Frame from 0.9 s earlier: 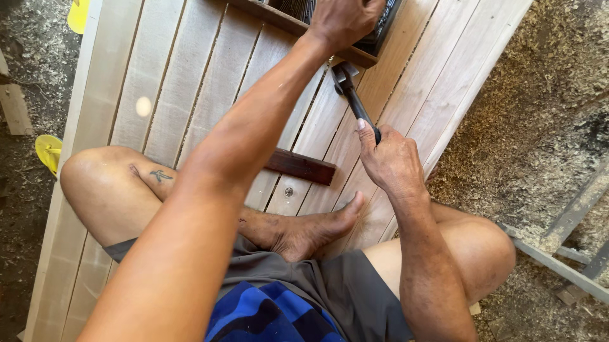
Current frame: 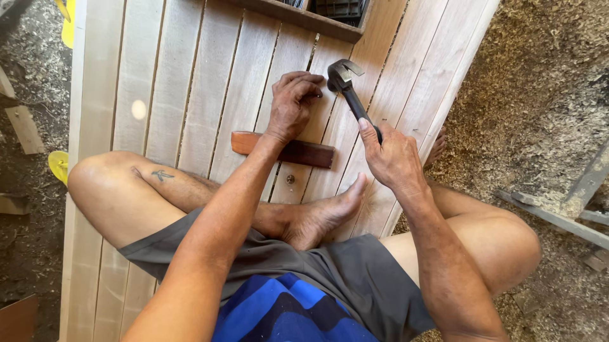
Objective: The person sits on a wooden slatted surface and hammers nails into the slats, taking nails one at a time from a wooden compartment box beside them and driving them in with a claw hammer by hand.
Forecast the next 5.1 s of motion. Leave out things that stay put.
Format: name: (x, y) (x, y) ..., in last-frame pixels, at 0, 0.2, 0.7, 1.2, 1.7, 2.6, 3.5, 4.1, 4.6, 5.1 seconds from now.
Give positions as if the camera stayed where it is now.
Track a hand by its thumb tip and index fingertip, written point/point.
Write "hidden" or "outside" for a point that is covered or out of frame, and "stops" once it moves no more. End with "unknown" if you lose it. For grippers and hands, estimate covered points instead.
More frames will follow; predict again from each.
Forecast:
claw hammer with black handle: (356, 105) (356, 114) (363, 127) (347, 109) (337, 80) (310, 69) (190, 41) (177, 48) (149, 31) (143, 9)
small steel nail: hidden hidden hidden hidden hidden (230, 13) (146, 19) (100, 23) (110, 32) (111, 29)
left hand: (318, 97)/(319, 94) (317, 99)/(319, 96) (317, 96)/(322, 92) (309, 69)/(317, 60) outside outside (136, 54)/(132, 47) (113, 28)/(114, 25) (129, 31)/(125, 28) (132, 31)/(129, 29)
right hand: (362, 123)/(373, 149) (362, 135)/(372, 157) (365, 146)/(372, 157) (355, 128)/(366, 149) (338, 90)/(364, 114) (292, 105)/(305, 109) (182, 79)/(195, 88) (189, 79)/(204, 88) (159, 61)/(178, 68) (151, 46)/(170, 47)

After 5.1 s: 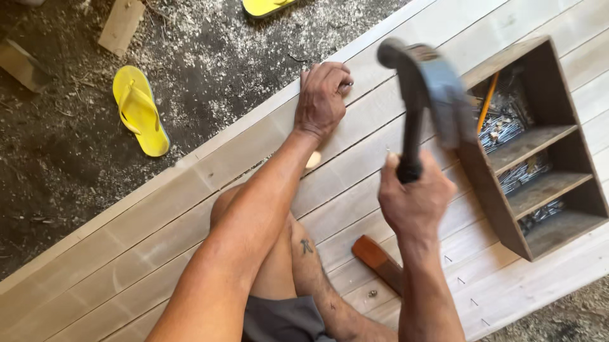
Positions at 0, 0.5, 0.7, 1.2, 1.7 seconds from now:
claw hammer with black handle: (412, 128) (432, 151) (433, 169) (433, 178) (433, 178)
small steel nail: (345, 85) (340, 79) (338, 76) (332, 69) (332, 69)
small steel nail: hidden (389, 170) (396, 189) (386, 196) (396, 199)
left hand: (347, 88)/(348, 87) (387, 171)/(405, 156) (396, 193)/(411, 188) (386, 200)/(388, 194) (366, 145)/(374, 145)
right hand: (391, 155)/(401, 165) (405, 178)/(414, 188) (406, 192)/(411, 205) (396, 198)/(401, 207) (399, 196)/(403, 207)

